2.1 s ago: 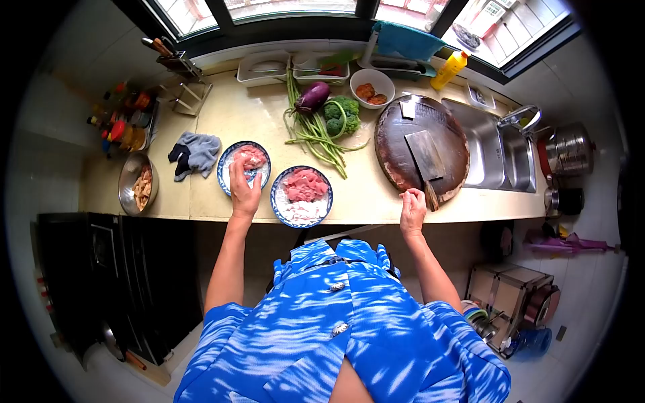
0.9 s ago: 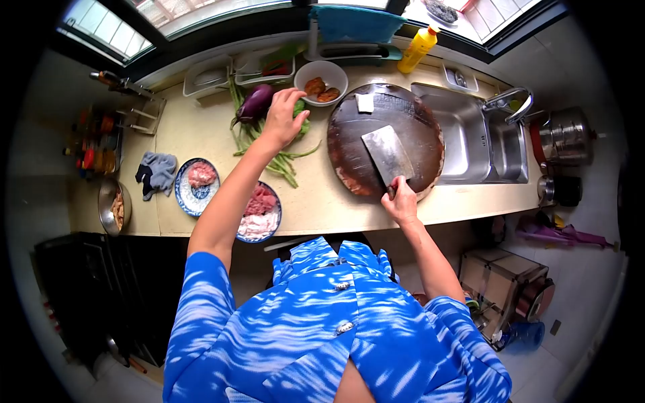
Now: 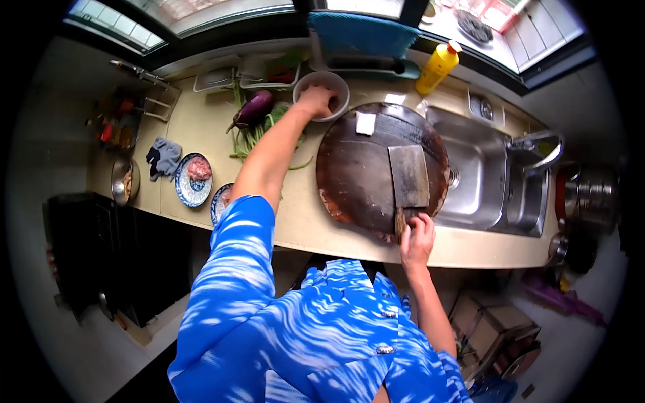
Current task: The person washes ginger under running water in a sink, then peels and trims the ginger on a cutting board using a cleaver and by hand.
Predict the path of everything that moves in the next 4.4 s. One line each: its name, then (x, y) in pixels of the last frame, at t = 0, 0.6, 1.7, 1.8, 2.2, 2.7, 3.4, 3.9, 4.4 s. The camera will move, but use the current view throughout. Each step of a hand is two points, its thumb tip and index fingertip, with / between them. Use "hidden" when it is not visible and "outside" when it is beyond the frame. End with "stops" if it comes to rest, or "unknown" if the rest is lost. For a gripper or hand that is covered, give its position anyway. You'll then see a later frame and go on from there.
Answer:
round yellow ginger piece: (364, 127) (414, 157) (483, 182) (477, 185) hidden hidden (435, 184) (433, 185) hidden
knobbly brownish ginger piece: (369, 122) (410, 134) (475, 171) (470, 173) hidden hidden (448, 181) stops
left hand: (331, 113)/(336, 98) (406, 127)/(415, 118) (474, 158)/(477, 163) (466, 163)/(472, 168) (439, 173)/(444, 175) (437, 182)/(432, 177) (426, 179)/(429, 183) (436, 187)/(429, 180) (430, 185)/(431, 189)
right hand: (409, 228)/(415, 219) (463, 225)/(465, 219) (529, 152)/(530, 146) (495, 171)/(496, 158) (440, 189)/(438, 188) (449, 188)/(457, 182) (446, 171)/(446, 180) (442, 187)/(444, 176) (441, 187)/(444, 177)

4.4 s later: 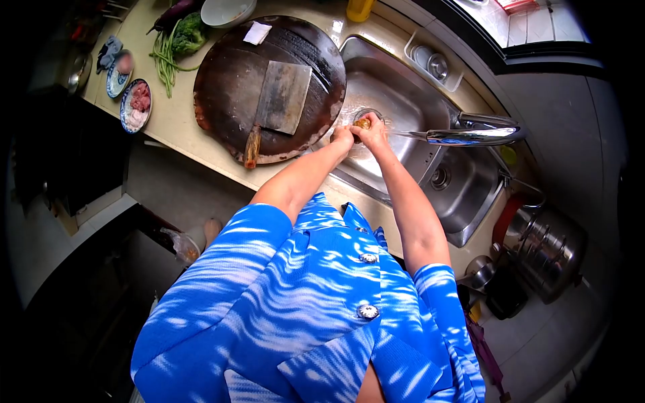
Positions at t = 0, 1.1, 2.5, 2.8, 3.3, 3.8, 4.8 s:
round yellow ginger piece: hidden (355, 140) (362, 131) (363, 129) (361, 136) (362, 129) hidden
knobbly brownish ginger piece: (363, 124) (371, 127) (369, 137) (370, 134) (369, 147) (371, 140) (372, 135)
left hand: (348, 126)/(350, 131) (361, 124)/(364, 135) (362, 114)/(368, 120) (355, 115)/(366, 120) (367, 120)/(372, 123) (360, 116)/(363, 112) (371, 118)/(376, 124)
right hand: (351, 129)/(361, 120) (362, 124)/(370, 136) (357, 142)/(367, 123) (356, 137)/(362, 119) (365, 130)/(367, 129) (375, 122)/(375, 128) (376, 124)/(371, 129)

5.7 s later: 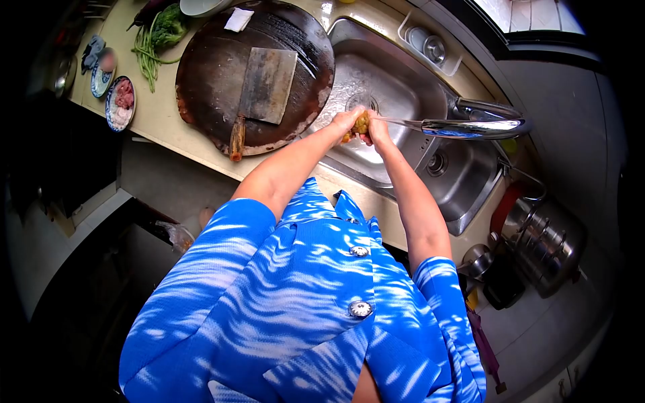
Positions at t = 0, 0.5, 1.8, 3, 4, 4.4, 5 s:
round yellow ginger piece: (348, 135) (351, 131) (375, 113) (463, 170) (459, 162) (462, 159) (474, 173)
knobbly brownish ginger piece: (361, 124) (367, 117) (382, 135) (461, 187) (478, 173) (478, 171) (481, 190)
thin metal tap spout: hidden hidden hidden (523, 194) (534, 205) stops
left hand: (364, 106)/(364, 124) (362, 104)/(367, 121) (366, 91)/(390, 112) (470, 153)/(472, 170) (468, 150)/(464, 153) (466, 165)/(465, 153) (481, 175)/(478, 178)
right hand: (370, 107)/(362, 122) (359, 110)/(369, 107) (436, 167)/(422, 150) (482, 182)/(491, 174) (475, 175)/(482, 164) (485, 176)/(487, 169) (497, 195)/(491, 188)

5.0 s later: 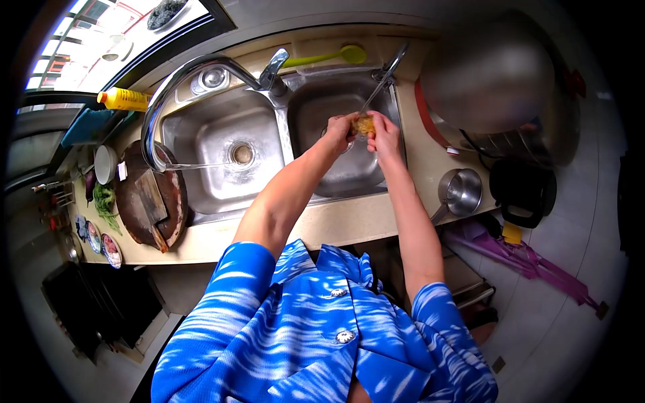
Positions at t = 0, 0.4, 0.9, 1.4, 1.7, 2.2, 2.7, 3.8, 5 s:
round yellow ginger piece: (351, 118) (366, 119) (358, 127) (346, 124) (335, 132) (335, 129) (335, 128) (215, 203) (139, 219)
knobbly brownish ginger piece: (364, 126) (379, 142) (369, 125) (358, 120) (349, 116) (345, 113) (348, 111) (213, 181) (130, 208)
thin metal tap spout: (387, 76) (387, 76) (387, 76) (387, 76) (387, 76) (387, 76) (383, 90) hidden hidden
left hand: (357, 112)/(358, 117) (365, 105)/(367, 112) (358, 112)/(356, 111) (343, 106)/(353, 108) (332, 110)/(341, 118) (336, 101)/(350, 110) (337, 101)/(351, 108) (202, 176)/(212, 175) (124, 206)/(136, 209)
right hand: (377, 113)/(366, 114) (393, 131)/(379, 133) (361, 120)/(366, 124) (353, 120)/(357, 120) (345, 121)/(350, 110) (351, 117)/(347, 107) (378, 91)/(373, 90) (263, 93)/(260, 101) (155, 233)/(152, 216)

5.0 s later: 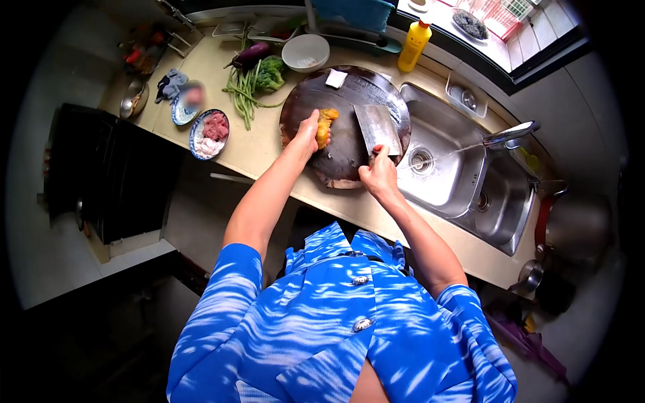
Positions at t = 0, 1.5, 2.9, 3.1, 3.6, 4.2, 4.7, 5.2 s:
cleaver with wooden handle: (378, 131) (376, 129) (390, 132) (376, 130) (338, 139) (339, 137) (336, 128) (340, 118)
round yellow ginger piece: (321, 134) (342, 131) (350, 110) stops
left hand: (316, 107)/(328, 123) (339, 122)/(355, 129) (328, 119)/(315, 106) (331, 130)/(326, 112) (319, 124)/(320, 116) (318, 114)/(322, 114) (325, 118)/(325, 116) (326, 128)/(328, 119)
right hand: (369, 166)/(380, 149) (381, 154)/(384, 161) (388, 155)/(388, 163) (380, 154)/(381, 157) (355, 162)/(356, 159) (355, 157)/(356, 157) (354, 153)/(353, 156) (352, 140)/(357, 145)

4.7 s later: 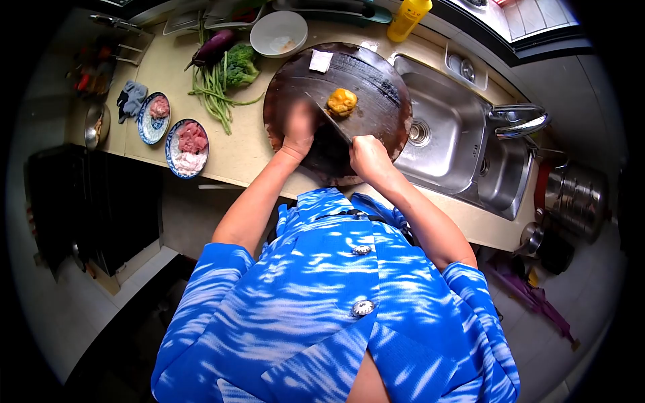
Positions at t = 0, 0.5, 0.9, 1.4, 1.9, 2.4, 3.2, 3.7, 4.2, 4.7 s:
cleaver with wooden handle: (331, 121) (334, 109) (337, 106) (331, 103) (330, 101) (332, 105) (327, 111) (343, 124) (331, 127) (320, 132)
knobbly brownish ginger piece: hidden hidden hidden (318, 109) (309, 118) (313, 115) (310, 128) (306, 131) (299, 121) (298, 122)
left hand: (317, 113)/(317, 111) (320, 123)/(321, 113) (325, 120)/(326, 110) (316, 114)/(314, 107) (303, 122)/(303, 113) (306, 123)/(307, 114) (315, 133)/(305, 115) (307, 136)/(299, 128) (298, 124)/(288, 122) (295, 123)/(292, 119)
right hand: (357, 151)/(356, 153) (353, 137)/(358, 139) (352, 137)/(360, 143) (348, 131)/(353, 132) (345, 127)/(355, 129) (350, 135)/(353, 140) (345, 138)/(349, 141) (359, 154)/(362, 158) (349, 157)/(353, 161) (348, 159)/(349, 161)

